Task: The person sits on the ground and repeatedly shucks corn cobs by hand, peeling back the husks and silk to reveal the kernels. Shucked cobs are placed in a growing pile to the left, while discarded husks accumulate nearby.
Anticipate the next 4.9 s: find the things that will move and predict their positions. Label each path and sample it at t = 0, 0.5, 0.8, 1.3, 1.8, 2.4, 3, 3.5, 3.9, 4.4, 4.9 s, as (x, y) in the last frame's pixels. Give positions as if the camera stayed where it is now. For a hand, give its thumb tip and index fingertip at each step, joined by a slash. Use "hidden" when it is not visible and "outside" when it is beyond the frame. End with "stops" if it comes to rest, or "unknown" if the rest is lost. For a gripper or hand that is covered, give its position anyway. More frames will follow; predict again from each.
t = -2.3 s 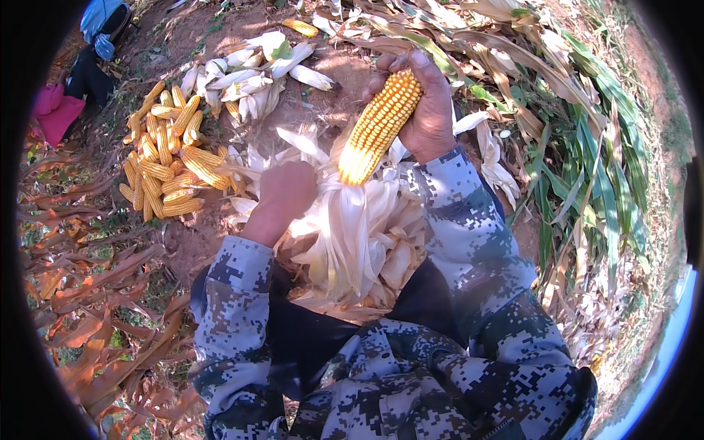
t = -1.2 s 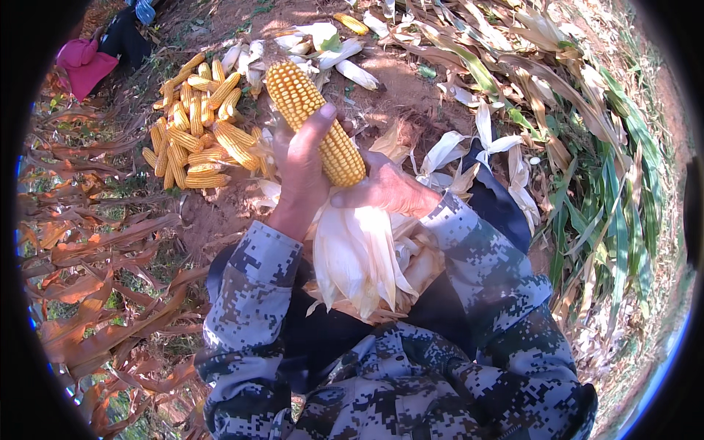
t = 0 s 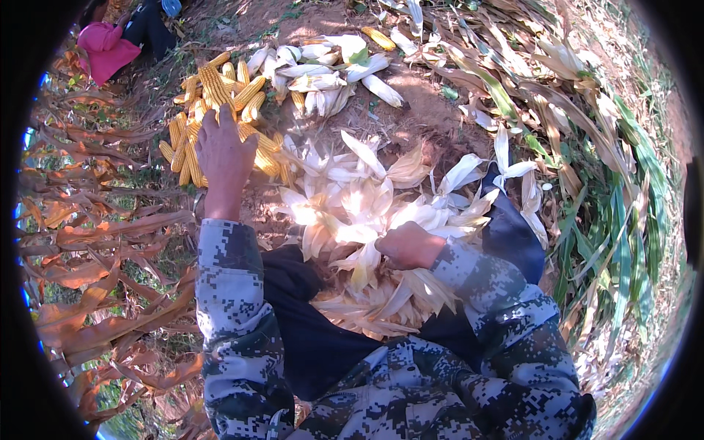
ear of corn: (382, 90) (382, 90) (382, 90) (382, 90) (382, 90) (382, 90) (382, 90) (382, 90) (382, 90) (378, 104) (364, 103)
bunch of pale corn husks: (409, 280) (413, 266) hidden hidden hidden hidden hidden hidden hidden hidden hidden
left hand: (251, 131)/(228, 98) (383, 229)/(387, 216) (397, 261)/(397, 248) (386, 256)/(385, 238) (381, 240)/(384, 218) (377, 227)/(377, 209) (372, 222)/(375, 204) (369, 220)/(368, 204) (366, 218)/(365, 203) (366, 223)/(366, 205) (350, 191)/(355, 163)
right hand: (394, 256)/(390, 250) (400, 232)/(402, 223) (408, 250)/(412, 246) (394, 229)/(395, 224) (411, 124)/(414, 126) (394, 159)/(402, 152) (395, 160)/(401, 149) (433, 122)/(443, 120) (394, 112)/(405, 99) (387, 109)/(386, 117) (395, 119)/(380, 121)

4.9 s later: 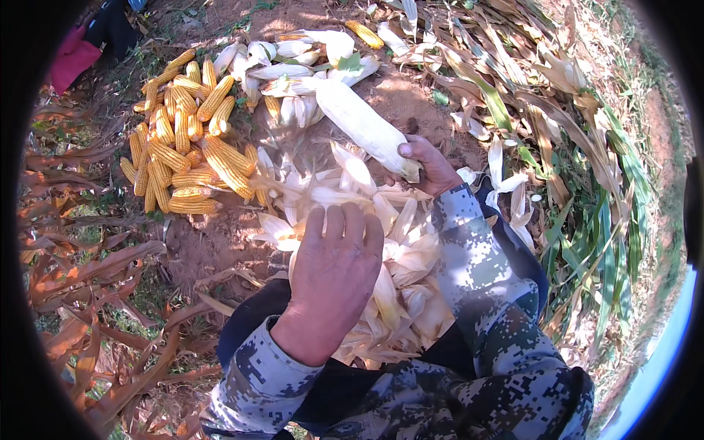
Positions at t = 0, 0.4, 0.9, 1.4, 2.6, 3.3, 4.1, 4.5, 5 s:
ear of corn: (365, 126) (401, 213) (449, 159) (472, 156) (448, 224) (448, 179) (437, 193) (434, 190) (423, 197)
left hand: (361, 250)/(365, 215) (347, 215)/(367, 147) (398, 189)/(388, 144) (431, 189)/(416, 145) (394, 285)/(410, 246) (463, 197)/(437, 161) (444, 176)/(439, 161) (459, 178)/(443, 146) (439, 161)/(429, 145)
right hand: (403, 148)/(379, 145) (450, 235)/(415, 193) (518, 162)/(505, 136) (542, 155)/(535, 133) (516, 177)/(471, 166) (499, 149)/(492, 151) (485, 163)/(480, 171) (484, 161)/(470, 165) (478, 167)/(468, 168)

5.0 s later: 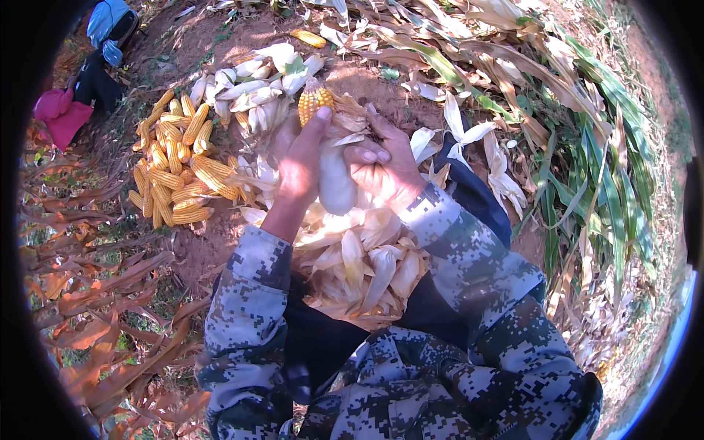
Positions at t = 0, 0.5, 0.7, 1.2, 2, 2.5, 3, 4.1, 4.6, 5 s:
ear of corn: (328, 148) (334, 149) (331, 160) (240, 153) (310, 155) (329, 166) (306, 157) (330, 170) (309, 150) (272, 145)
bunch of pale corn husks: hidden hidden hidden hidden hidden hidden (315, 238) (352, 264) (354, 240) (327, 242)
left hand: (322, 112)/(324, 105) (329, 116)/(328, 114) (310, 114)/(320, 117) (210, 111)/(222, 115) (291, 115)/(296, 108) (296, 121)/(321, 121) (269, 112)/(288, 121) (299, 129)/(309, 119) (282, 119)/(284, 115) (225, 117)/(238, 114)
right hand: (373, 108)/(359, 112) (371, 112)/(358, 113) (359, 115)/(346, 122) (453, 78)/(443, 78) (308, 172)/(318, 109) (327, 140)/(326, 127) (301, 264)/(303, 248) (339, 136)/(324, 136) (363, 120)/(352, 126) (331, 151)/(325, 138)

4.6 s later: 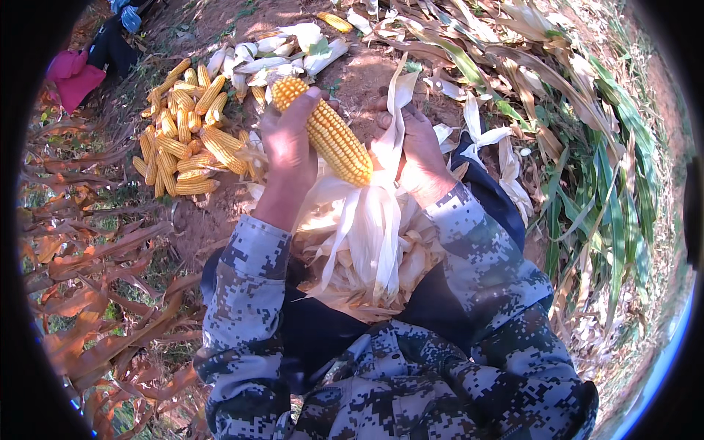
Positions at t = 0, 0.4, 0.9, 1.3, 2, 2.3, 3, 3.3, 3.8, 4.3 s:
ear of corn: (324, 132) (287, 123) (305, 131) (322, 145) (191, 105) (181, 101) stops
bunch of pale corn husks: (368, 225) (341, 225) (363, 229) (368, 257) (382, 265) (379, 257) hidden hidden hidden hidden
left hand: (311, 91)/(311, 89) (252, 80)/(265, 81) (258, 81)/(278, 84) (321, 104)/(318, 112) (211, 117)/(185, 92) (282, 174)/(285, 143) (363, 258)/(363, 242) (340, 243)/(340, 224) (312, 203)/(310, 185) (290, 189)/(283, 176)
right hand: (393, 105)/(381, 109) (358, 131)/(352, 117) (331, 204)/(305, 170) (327, 236)/(325, 221) (368, 262)/(371, 250) (359, 253)/(361, 239) (375, 247)/(383, 234) (346, 228)/(348, 216) (288, 118)/(297, 122) (281, 106)/(286, 113)

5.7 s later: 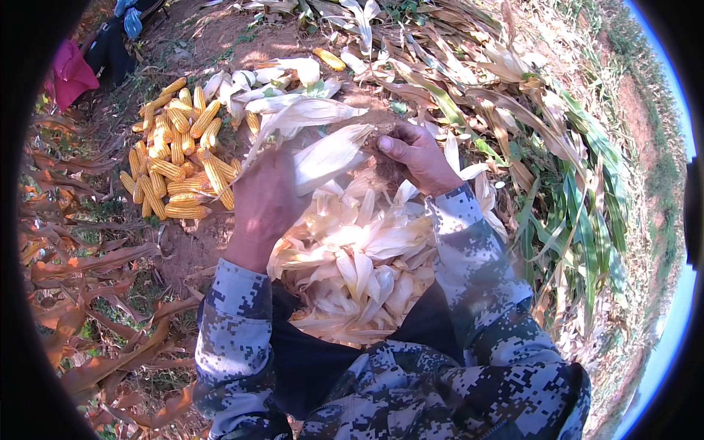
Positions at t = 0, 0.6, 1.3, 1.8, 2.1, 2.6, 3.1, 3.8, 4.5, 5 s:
ear of corn: (324, 161) (382, 129) (373, 139) (370, 154) (338, 169) (258, 167) (228, 159) (250, 149) (372, 151) (394, 157)
bunch of pale corn husks: hidden hidden hidden hidden hidden (301, 233) (326, 204) (318, 229) (347, 223) (361, 207)
left hand: (309, 190)/(286, 160) (380, 171)/(355, 148) (353, 174)/(336, 146) (372, 176)/(360, 137) (348, 146)/(333, 139) (214, 109)/(227, 115) (159, 123)/(179, 120) (199, 113)/(229, 112) (338, 113)/(343, 121) (340, 105)/(353, 115)
right hand: (381, 137)/(367, 138) (399, 143)/(398, 141) (406, 139)/(382, 165) (367, 171)/(354, 177) (341, 196)/(337, 208) (326, 272)/(336, 274) (382, 219)/(381, 211) (409, 131)/(425, 115) (358, 167)/(351, 160) (405, 141)/(383, 146)

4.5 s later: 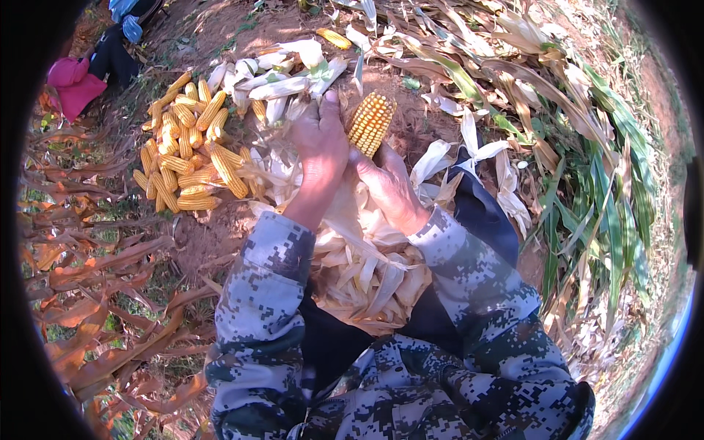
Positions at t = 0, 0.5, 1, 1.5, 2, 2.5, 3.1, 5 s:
ear of corn: (365, 134) (384, 139) (434, 124) (414, 134) (429, 144) (357, 229) (397, 177) (170, 135)
bunch of pale corn husks: (343, 214) (353, 198) (388, 205) (384, 230) (387, 247) (359, 282) (351, 249) hidden
left hand: (327, 95)/(336, 103) (319, 87)/(340, 96) (384, 176)/(352, 148) (392, 196)/(381, 175) (412, 222)/(409, 181) (382, 230)/(368, 209) (389, 276)/(387, 253) (328, 240)/(325, 233)
right hand: (350, 154)/(345, 145) (401, 122)/(379, 128) (447, 102)/(436, 102) (397, 139)/(402, 121) (462, 121)/(425, 115) (346, 249)/(344, 202) (384, 161)/(382, 168) (295, 96)/(296, 81)

